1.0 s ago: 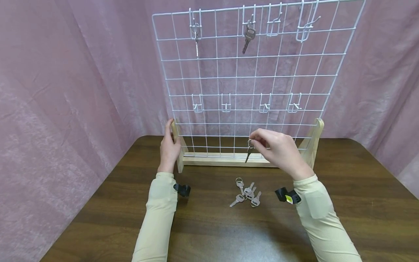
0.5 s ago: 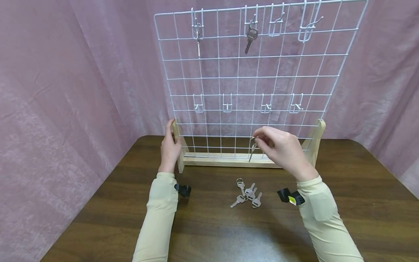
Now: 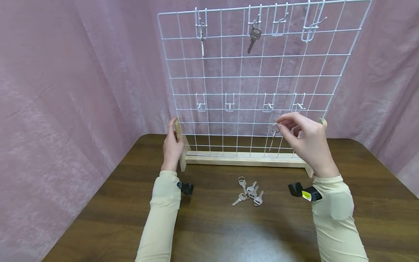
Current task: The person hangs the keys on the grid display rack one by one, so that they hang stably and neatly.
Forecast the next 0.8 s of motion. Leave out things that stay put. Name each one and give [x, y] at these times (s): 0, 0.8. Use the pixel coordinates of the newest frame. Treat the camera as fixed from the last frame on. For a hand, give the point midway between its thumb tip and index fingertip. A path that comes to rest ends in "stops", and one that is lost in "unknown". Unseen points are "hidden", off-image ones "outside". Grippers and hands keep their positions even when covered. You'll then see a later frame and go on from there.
silver key with ring: [273, 138] [285, 69]
right hand: [275, 123] [288, 48]

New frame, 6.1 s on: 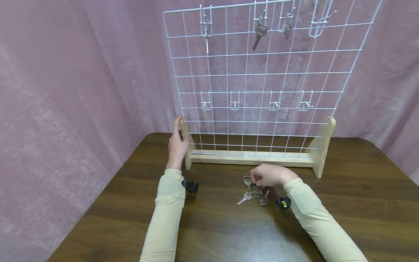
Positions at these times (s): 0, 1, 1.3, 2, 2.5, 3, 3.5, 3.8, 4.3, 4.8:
silver key with ring: [256, 188] [255, 190] [255, 189] [257, 188] [260, 186] [266, 171] [270, 157] [271, 157] [272, 155] [279, 143]
right hand: [255, 183] [256, 190] [255, 187] [257, 187] [261, 181] [267, 167] [269, 152] [271, 151] [272, 150] [279, 138]

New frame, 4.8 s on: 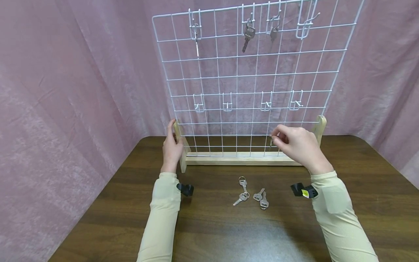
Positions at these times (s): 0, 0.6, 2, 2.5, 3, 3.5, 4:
silver key with ring: [271, 143] [289, 124] [316, 35] [309, 36] stops
right hand: [271, 138] [291, 112] [322, 13] [316, 23] [306, 57] [282, 107] [263, 128]

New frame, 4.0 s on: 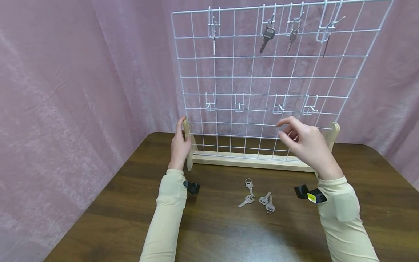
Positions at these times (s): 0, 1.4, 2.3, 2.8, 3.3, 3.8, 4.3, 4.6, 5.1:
silver key with ring: [247, 200] [247, 200] [247, 201] [247, 200] [247, 201] [246, 200] [248, 199] [251, 197] [250, 186]
right hand: [276, 130] [246, 187] [249, 195] [249, 192] [250, 193] [248, 196] [250, 194] [250, 189] [245, 178]

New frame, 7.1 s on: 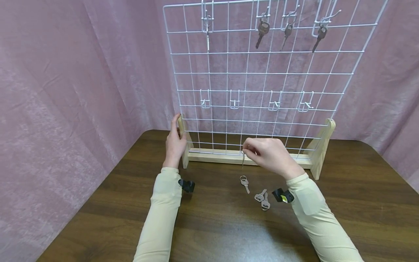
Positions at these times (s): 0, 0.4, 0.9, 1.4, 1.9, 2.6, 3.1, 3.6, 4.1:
silver key with ring: [244, 157] [248, 156] [241, 150] [222, 135] [204, 125] [205, 108] stops
right hand: [244, 150] [249, 150] [241, 142] [220, 127] [201, 113] [206, 105] [207, 107] [210, 121] [218, 140]

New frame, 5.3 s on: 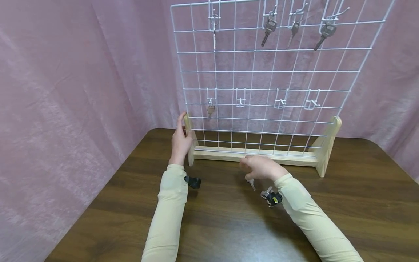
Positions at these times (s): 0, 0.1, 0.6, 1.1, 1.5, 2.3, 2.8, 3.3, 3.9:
right hand: [242, 173] [243, 175] [247, 180] [247, 181] [245, 179] [246, 179] [250, 179] [253, 176] [253, 173]

